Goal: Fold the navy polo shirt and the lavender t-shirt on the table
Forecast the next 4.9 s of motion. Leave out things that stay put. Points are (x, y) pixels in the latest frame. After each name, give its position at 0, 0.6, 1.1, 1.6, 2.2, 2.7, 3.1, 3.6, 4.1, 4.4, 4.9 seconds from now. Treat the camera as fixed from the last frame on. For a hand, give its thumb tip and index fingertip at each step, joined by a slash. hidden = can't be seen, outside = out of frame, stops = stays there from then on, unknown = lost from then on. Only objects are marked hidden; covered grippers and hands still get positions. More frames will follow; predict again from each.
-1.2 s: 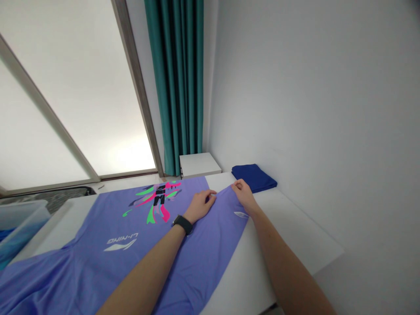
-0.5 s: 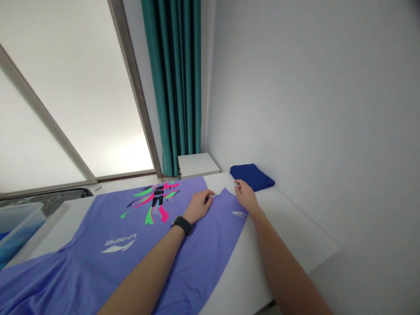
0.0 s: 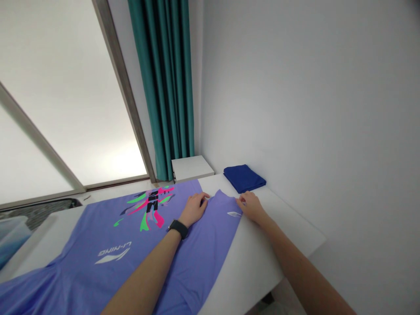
left hand: (206, 201)/(209, 199) (206, 201)/(209, 199) (206, 202)/(210, 200) (209, 193)/(214, 191) (221, 190)/(221, 191) (226, 195)/(227, 192) (227, 252)/(236, 233) (231, 267)/(239, 240) (227, 281)/(236, 252) stops
right hand: (237, 199)/(240, 204) (250, 210)/(246, 209) (246, 206)/(248, 211) (245, 206)/(245, 210) (244, 206)/(245, 209) (244, 206)/(246, 210) (244, 206)/(246, 209) (246, 209)/(248, 213) (245, 207)/(247, 210) (248, 206)/(250, 210) (248, 211)/(250, 212)

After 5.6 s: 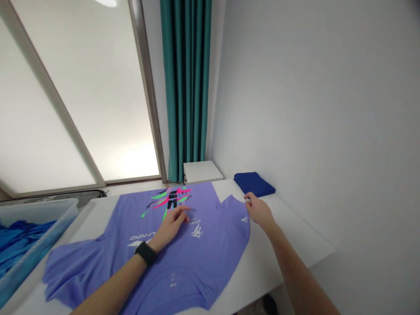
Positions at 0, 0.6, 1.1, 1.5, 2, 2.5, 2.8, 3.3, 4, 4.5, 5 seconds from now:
left hand: (188, 211)/(192, 210) (189, 217)/(191, 222) (190, 221)/(193, 223) (191, 220)/(194, 223) (194, 226)/(199, 216) (195, 228)/(201, 223) (192, 221)/(197, 223) (191, 219)/(194, 215) (210, 202)/(206, 206) (200, 209)/(200, 199) (199, 211)/(201, 201)
right hand: (248, 203)/(244, 200) (201, 211)/(196, 210) (219, 197)/(220, 201) (219, 198)/(218, 200) (217, 196)/(217, 197) (221, 199)/(221, 198) (220, 197)/(219, 196) (218, 201)/(212, 195) (218, 200)/(215, 195) (216, 199)/(212, 194) (219, 201)/(216, 198)

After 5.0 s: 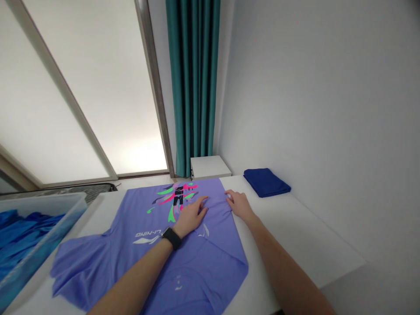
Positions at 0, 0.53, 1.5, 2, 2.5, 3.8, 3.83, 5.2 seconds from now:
left hand: (206, 208)/(208, 198) (229, 237)/(233, 233) (231, 260)/(233, 261) (213, 217)/(213, 217) (205, 214)/(203, 214) (195, 221)/(196, 223) (195, 222)/(196, 223) (197, 231)/(203, 224)
right hand: (227, 198)/(224, 195) (229, 197)/(227, 195) (237, 206)/(229, 199) (237, 202)/(230, 199) (237, 197)/(231, 192) (252, 264)/(250, 270) (252, 264)/(250, 270) (251, 259)/(246, 262)

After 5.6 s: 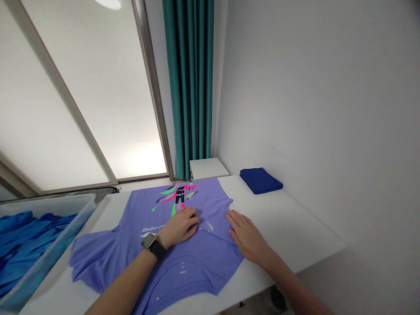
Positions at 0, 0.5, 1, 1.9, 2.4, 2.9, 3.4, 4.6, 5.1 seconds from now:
left hand: (197, 225)/(199, 227) (197, 219)/(201, 217) (198, 211)/(199, 212) (213, 197)/(212, 190) (212, 197)/(214, 190) (207, 208)/(209, 196) (202, 209)/(206, 202) (225, 228)/(224, 211) (218, 212)/(217, 201)
right hand: (232, 231)/(225, 218) (235, 229)/(228, 213) (228, 233)/(224, 217) (228, 233)/(225, 215) (227, 234)/(227, 216) (227, 236)/(226, 217) (233, 250)/(225, 229) (223, 212)/(221, 201) (222, 214)/(222, 201)

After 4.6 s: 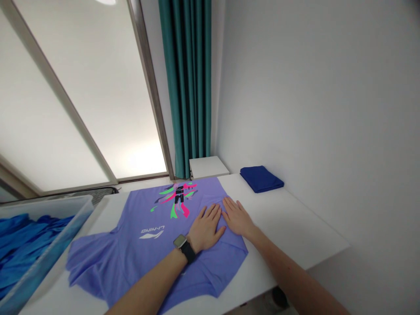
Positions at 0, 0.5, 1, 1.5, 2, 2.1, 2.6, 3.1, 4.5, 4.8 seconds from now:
left hand: (225, 227)/(224, 210) (217, 212)/(217, 200) (208, 216)/(207, 202) (199, 226)/(199, 210) stops
right hand: (222, 212)/(221, 200) (222, 214)/(222, 201) (225, 210)/(225, 196) (217, 207)/(219, 195) (205, 213)/(209, 198) (207, 211)/(209, 197) (211, 209)/(216, 195) (231, 195)/(232, 187) (207, 199)/(208, 188) (212, 194)/(214, 185)

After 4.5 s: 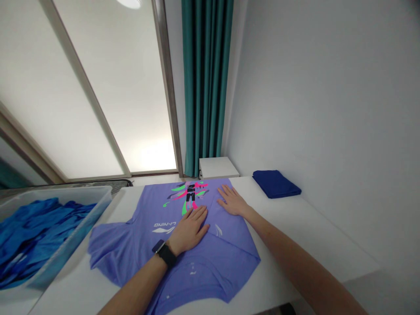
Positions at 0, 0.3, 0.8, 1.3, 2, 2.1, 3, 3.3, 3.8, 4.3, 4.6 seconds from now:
right hand: (218, 200)/(219, 189) (223, 195)/(225, 187) (231, 197)/(231, 190) (233, 200)/(233, 192) (245, 193)/(241, 187) (243, 193)/(240, 188) (224, 231)/(224, 212) (229, 237)/(227, 217) (185, 220)/(185, 208) (183, 225)/(181, 217) (193, 208)/(187, 210)

